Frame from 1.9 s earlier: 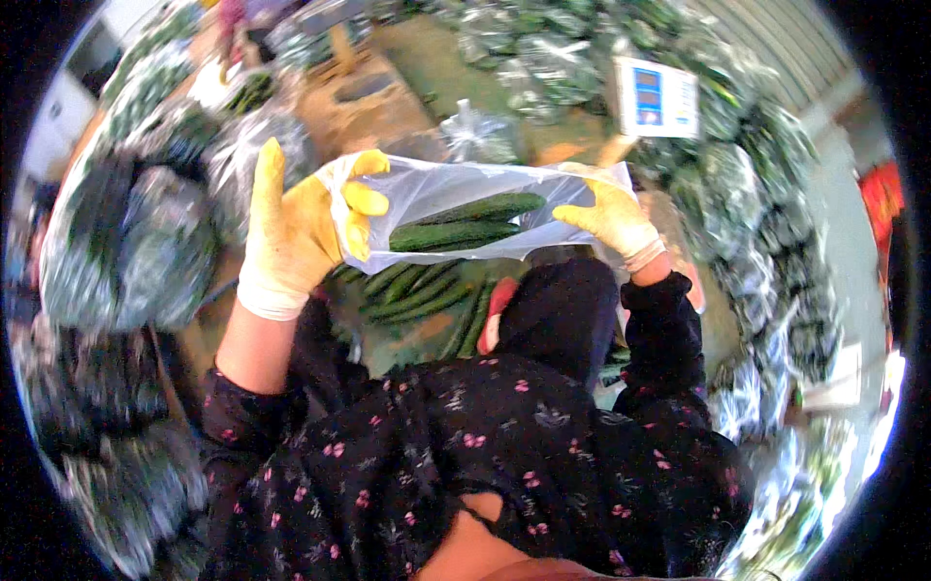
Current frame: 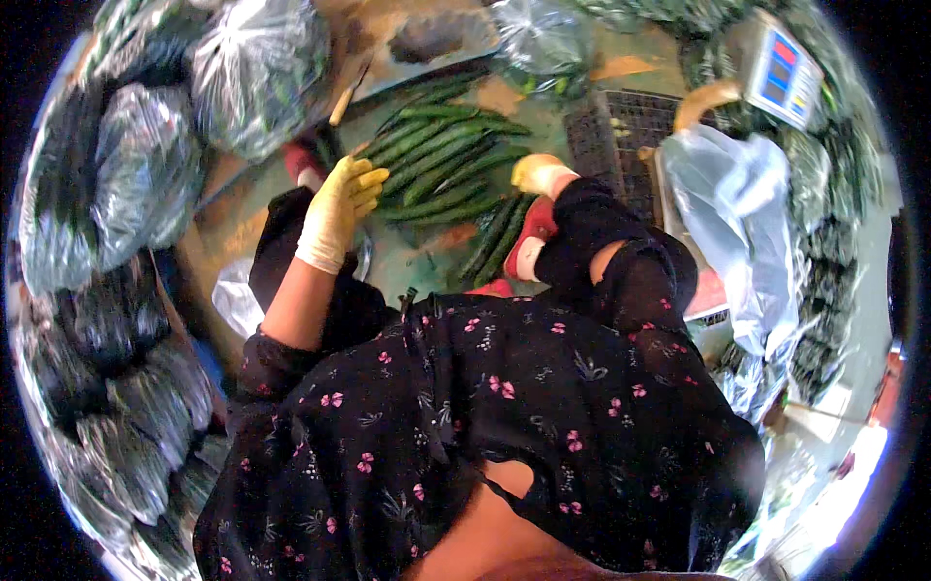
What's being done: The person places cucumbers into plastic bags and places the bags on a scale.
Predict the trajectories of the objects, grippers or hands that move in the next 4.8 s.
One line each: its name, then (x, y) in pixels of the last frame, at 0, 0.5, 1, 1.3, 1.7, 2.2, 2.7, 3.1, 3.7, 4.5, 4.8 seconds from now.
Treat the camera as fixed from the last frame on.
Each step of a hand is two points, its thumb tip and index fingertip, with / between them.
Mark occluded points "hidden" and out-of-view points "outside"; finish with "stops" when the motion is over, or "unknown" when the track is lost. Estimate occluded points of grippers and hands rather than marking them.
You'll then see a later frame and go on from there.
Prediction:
translucent plastic bag: (735, 225) (735, 225) (735, 225) (735, 225) (735, 225) (735, 225) (702, 206) (694, 207) (702, 205) (705, 197) (684, 209)
pair of green cucumbers: hidden hidden hidden hidden hidden (798, 246) (815, 297) (792, 262) (814, 300) (796, 241) (772, 255)
small bunch of cucumbers: (495, 240) (499, 223) (473, 219) (483, 219) stops
thick green cucumber: (487, 161) (487, 161) (487, 161) (481, 161) (483, 178) (745, 143) (791, 271) (740, 224) (762, 233) (708, 218) (693, 215)
left hand: (344, 159)/(372, 163) (332, 186)/(355, 188) (337, 182)/(360, 187) (339, 183)/(362, 188) (337, 175)/(363, 178) (464, 147)/(473, 132) (782, 191)/(780, 189) (784, 205)/(778, 172) (740, 192)/(741, 170) (764, 178)/(755, 170) (748, 239)/(759, 194)
right hand: (520, 187)/(519, 182) (479, 249)/(465, 240) (482, 231)/(476, 213) (483, 162)/(476, 151) (513, 164)/(505, 152) (721, 215)/(712, 113) (792, 275)/(817, 263) (771, 267)/(769, 259) (776, 331)/(804, 307) (745, 234)/(739, 222) (689, 270)/(684, 266)

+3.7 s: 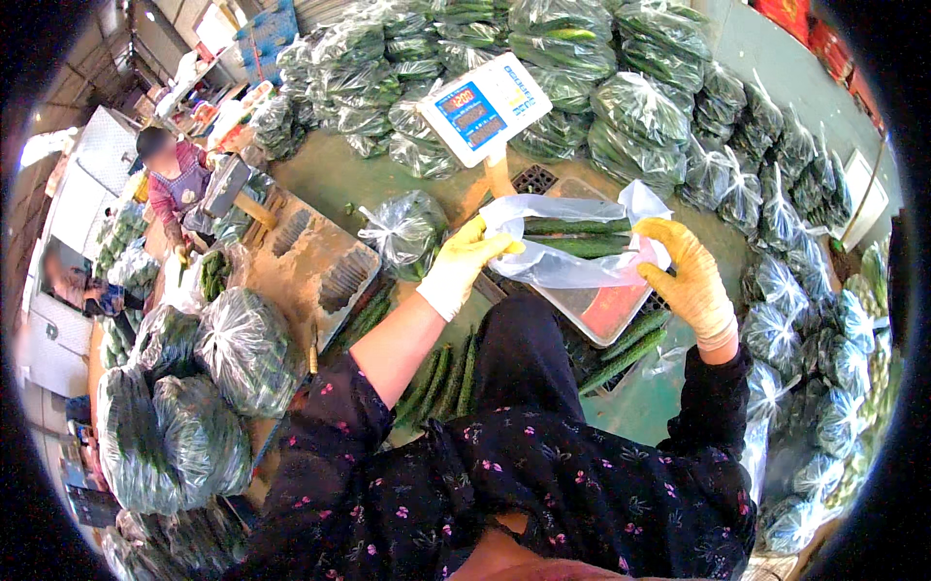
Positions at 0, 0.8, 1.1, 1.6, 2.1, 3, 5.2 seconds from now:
translucent plastic bag: (575, 244) (580, 234) (575, 258) (573, 263) (562, 244) (571, 264) (580, 237)
pair of green cucumbers: (575, 238) (555, 215) (564, 242) (551, 249) (582, 249) (568, 267) (544, 271)
thick green cucumber: (575, 228) (567, 254) (565, 261) (573, 259) (704, 190) (778, 209) hidden
green cucumber: (623, 360) (623, 360) (623, 360) (623, 360) (623, 360) (623, 360) (572, 233)
left hand: (508, 235)/(512, 216) (517, 205)/(520, 204) (504, 268)/(513, 223) (513, 322)/(506, 249) (497, 212)/(498, 180) (511, 246)/(514, 225) (484, 227)/(499, 197)
right hand: (646, 274)/(645, 229) (580, 240)/(572, 236) (585, 304)/(585, 303) (600, 225)/(599, 216) (670, 240)/(671, 218) (719, 260)/(721, 232) (605, 243)/(617, 232)

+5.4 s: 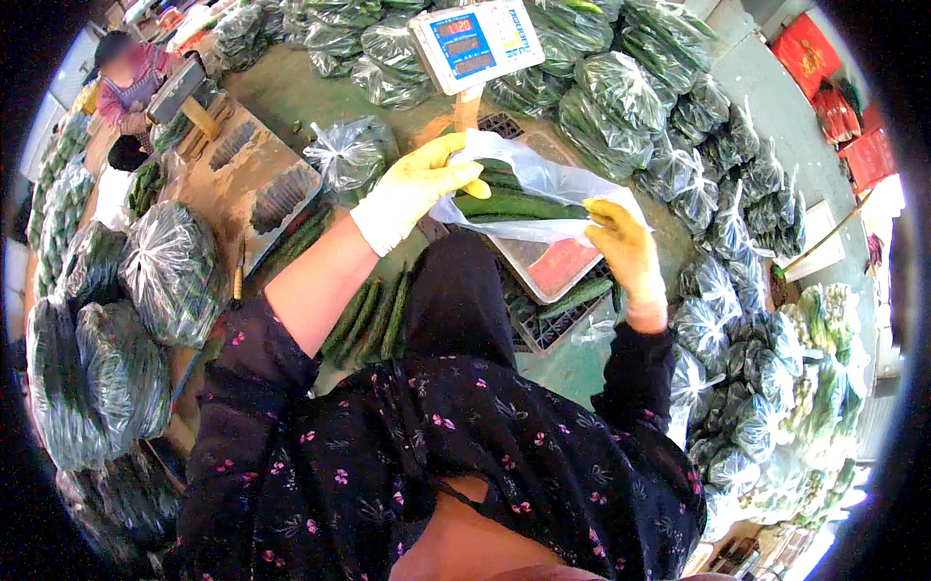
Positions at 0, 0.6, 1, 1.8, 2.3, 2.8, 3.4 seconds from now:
translucent plastic bag: (531, 196) (524, 201) (428, 171) (214, 514) (207, 495) (208, 492) (239, 421)
pair of green cucumbers: (512, 203) (500, 200) (472, 242) hidden hidden hidden hidden
green cucumber: (516, 200) (499, 183) hidden hidden hidden hidden hidden
left hand: (478, 169)/(486, 142) (458, 174)/(466, 180) (202, 106)/(221, 75) (230, 492)/(194, 427) (129, 439)/(183, 446) (198, 469)/(182, 442) (240, 480)/(231, 495)
right hand: (591, 235)/(593, 206) (587, 230)/(608, 190) (678, 46)/outside (181, 477)/(146, 490) (163, 424)/(154, 412) (126, 464)/(127, 463) (214, 340)/(219, 332)

